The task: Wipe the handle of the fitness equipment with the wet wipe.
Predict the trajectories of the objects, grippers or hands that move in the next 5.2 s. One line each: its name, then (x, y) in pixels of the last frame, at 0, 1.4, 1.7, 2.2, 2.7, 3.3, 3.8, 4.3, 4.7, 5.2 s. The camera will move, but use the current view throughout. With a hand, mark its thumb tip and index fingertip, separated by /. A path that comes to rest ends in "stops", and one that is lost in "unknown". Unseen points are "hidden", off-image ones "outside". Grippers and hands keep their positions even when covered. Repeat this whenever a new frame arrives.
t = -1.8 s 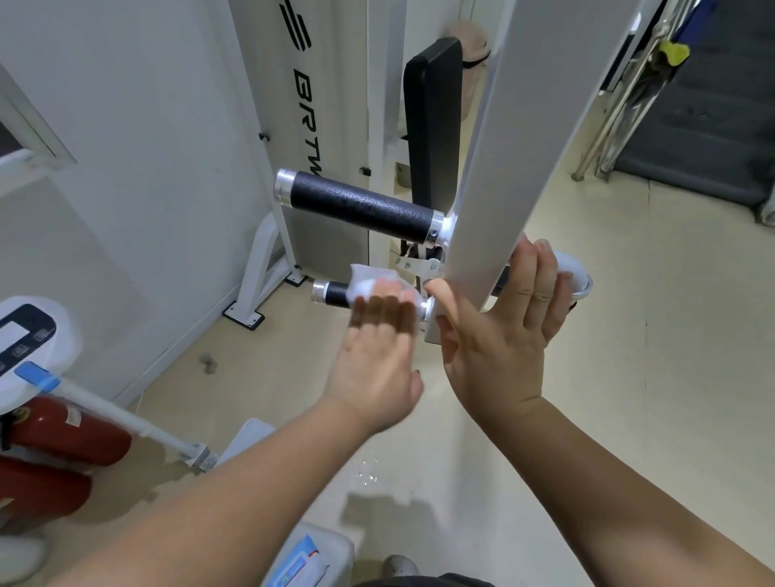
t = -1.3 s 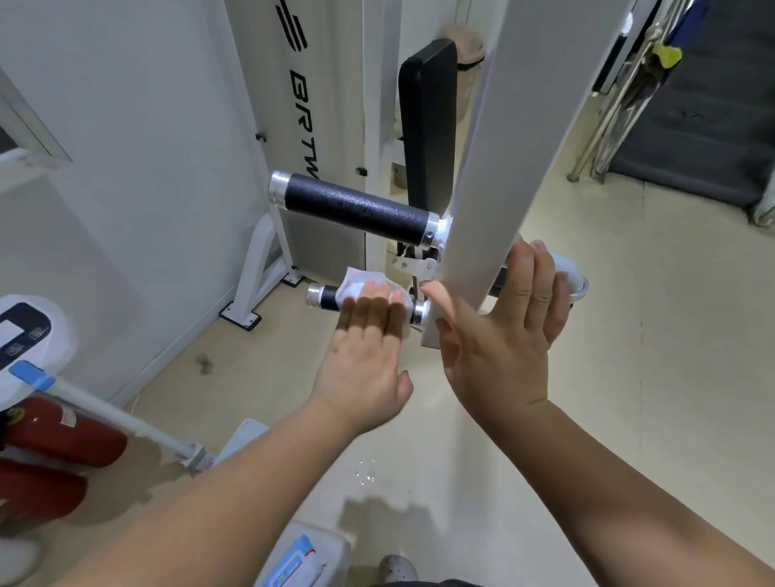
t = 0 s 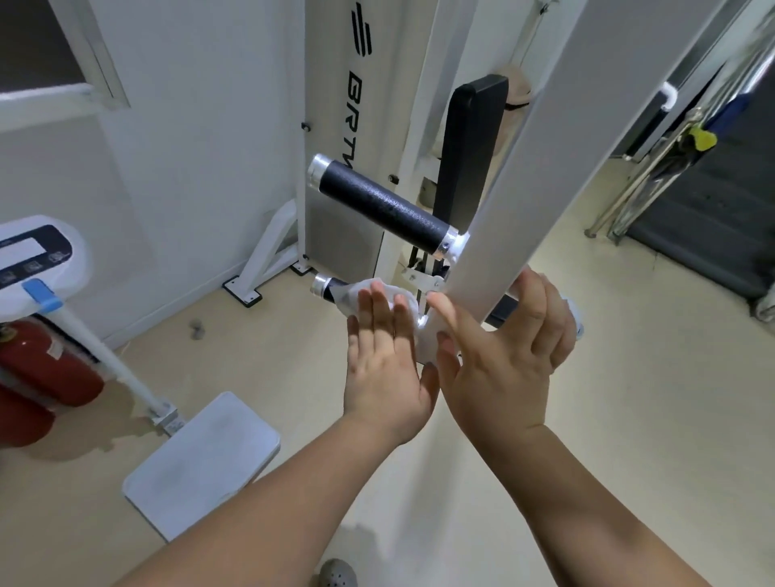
white wet wipe: (375, 299) (385, 311) (363, 299) (381, 313) (386, 314) (393, 299) (352, 294) (337, 286) (343, 287) (346, 324)
left hand: (431, 357)/(396, 294) (425, 317)/(379, 300) (406, 299)/(349, 278) (436, 313)/(377, 282) (432, 319)/(380, 293) (417, 351)/(408, 301) (372, 357)/(369, 301) (320, 352)/(356, 295) (320, 336)/(363, 293) (289, 338)/(342, 324)
right hand: (457, 316)/(444, 295) (456, 327)/(457, 289) (456, 329)/(457, 286) (451, 325)/(456, 283) (462, 323)/(457, 284) (479, 322)/(463, 283) (434, 361)/(445, 293) (337, 399)/(380, 344) (331, 385)/(379, 333) (311, 341)/(384, 333)

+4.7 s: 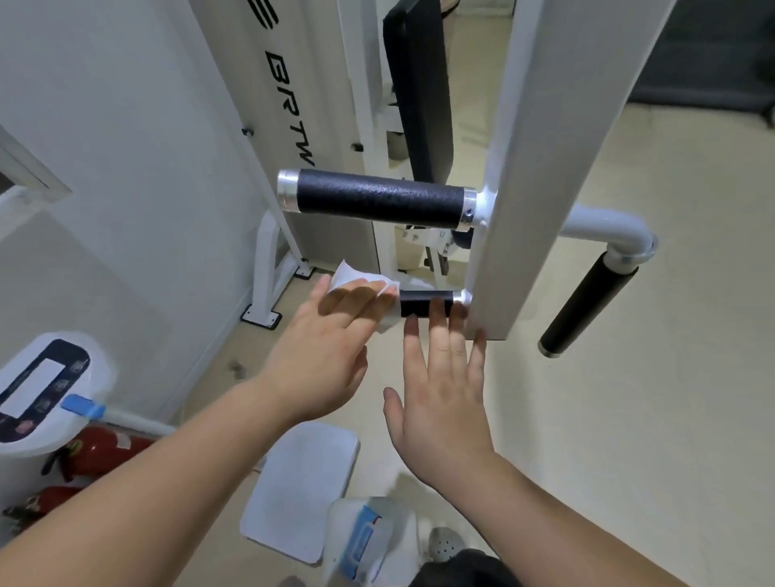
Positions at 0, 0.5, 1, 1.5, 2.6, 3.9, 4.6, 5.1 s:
white wet wipe: (363, 288) (383, 325) (402, 323) (415, 325) (382, 275) (383, 356) (423, 359) (397, 338)
left hand: (362, 347)/(386, 286) (332, 362)/(379, 326) (350, 354)/(425, 308) (361, 344)/(445, 316) (365, 368)/(399, 293) (366, 367)/(387, 353) (380, 304)/(400, 292) (386, 315)/(402, 316)
right hand: (393, 389)/(419, 318) (357, 359)/(427, 320) (369, 371)/(437, 313) (374, 391)/(436, 327) (423, 378)/(444, 316) (388, 362)/(368, 341) (424, 345)/(423, 349) (426, 327)/(426, 330)

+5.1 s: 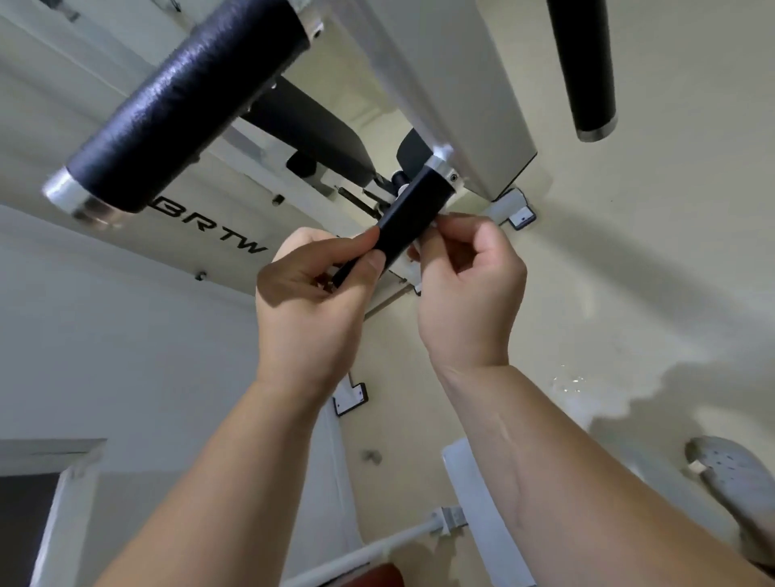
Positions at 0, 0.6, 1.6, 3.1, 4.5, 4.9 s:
white wet wipe: (413, 269) (406, 278) (450, 238) outside outside (275, 94)
left hand: (373, 252)/(381, 230) (382, 262)/(388, 238) (369, 269)/(388, 241) (78, 189)/(56, 158) (88, 162)/(80, 154) (75, 166)/(54, 169)
right hand: (429, 230)/(431, 229) (407, 279)/(409, 283) (455, 229)/(459, 220) outside outside (323, 107)/(278, 88)

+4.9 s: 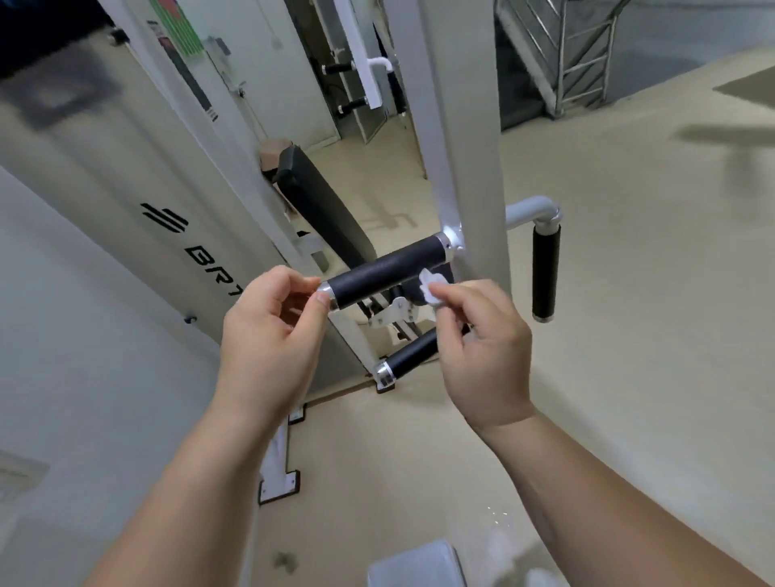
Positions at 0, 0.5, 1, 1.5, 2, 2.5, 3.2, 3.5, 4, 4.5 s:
white wet wipe: (432, 287) (452, 258) (442, 268) (449, 259) (421, 268) (367, 281) (430, 238) (419, 242) (410, 267) (344, 288)
left hand: (323, 291)/(324, 295) (323, 300)/(347, 286) (336, 301)/(355, 290) (345, 297)/(355, 284) (343, 296)/(355, 282) (343, 297)/(351, 283) (339, 293)/(349, 283) (329, 300)/(339, 286) (333, 298)/(342, 285) (332, 315)/(332, 299)
right hand: (454, 300)/(437, 287) (455, 273)/(454, 264) (447, 283)/(440, 273) (453, 275)/(446, 265) (430, 286)/(419, 273) (395, 289)/(374, 267) (443, 246)/(430, 231) (428, 241)/(418, 229) (414, 267)/(404, 249) (375, 302)/(362, 298)

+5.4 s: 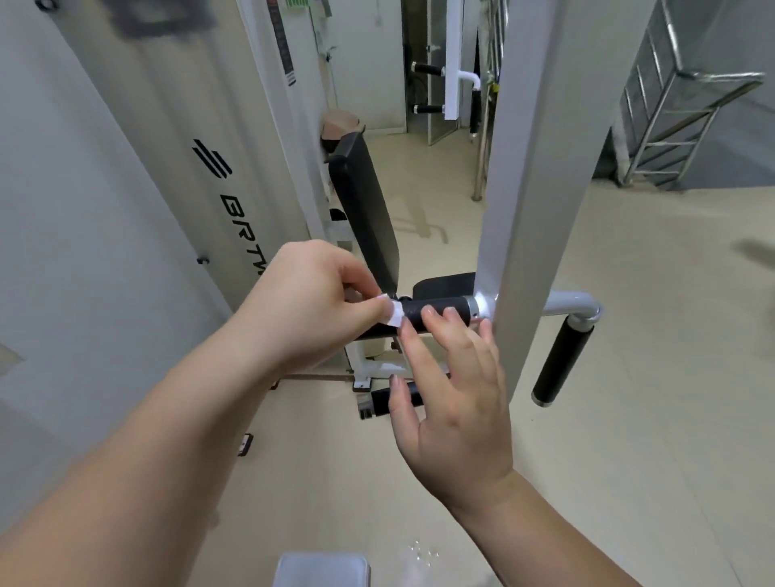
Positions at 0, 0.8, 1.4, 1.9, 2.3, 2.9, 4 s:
white wet wipe: (391, 312) (416, 306) (383, 316) (429, 381) (571, 542) outside (623, 121)
left hand: (392, 298)/(382, 311) (417, 300)/(410, 311) (384, 308)/(378, 322) (415, 393)/(428, 399) (558, 538)/(584, 545) outside (612, 120)/(612, 121)
right hand: (407, 370)/(411, 318) (463, 390)/(456, 338) (457, 417)/(448, 358) (476, 437)/(460, 392) (579, 535)/(566, 522) outside (621, 123)/(620, 102)

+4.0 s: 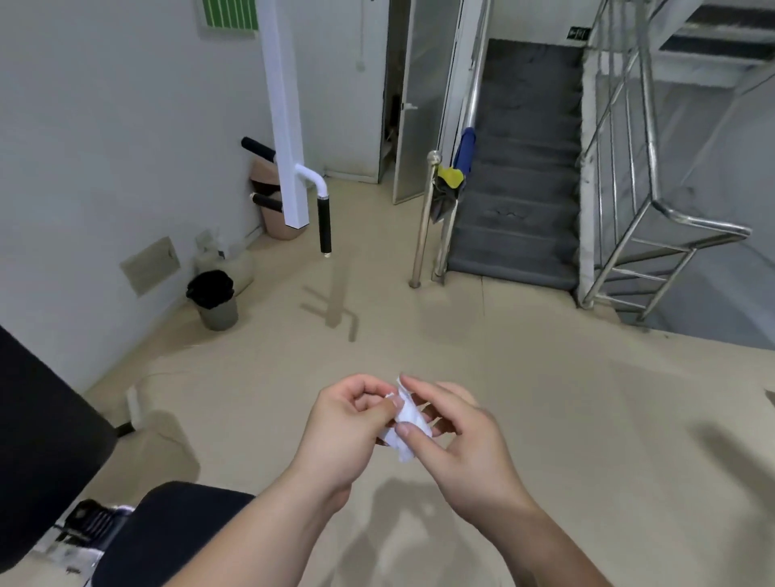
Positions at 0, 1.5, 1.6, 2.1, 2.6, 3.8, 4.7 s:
white wet wipe: (407, 422) (353, 227) (348, 228) (336, 219) (335, 232) (340, 216) (333, 216)
left hand: (395, 401)/(394, 404) (326, 191)/(322, 184) (327, 192)/(325, 184) (322, 193)/(323, 181) (325, 191)/(326, 174) (328, 190)/(328, 178) (324, 194)/(322, 182)
right hand: (401, 427)/(397, 384) (357, 229)/(352, 227) (357, 230)/(347, 224) (333, 218)/(334, 213) (338, 230)/(332, 226) (343, 220)/(338, 215) (335, 214)/(330, 210)

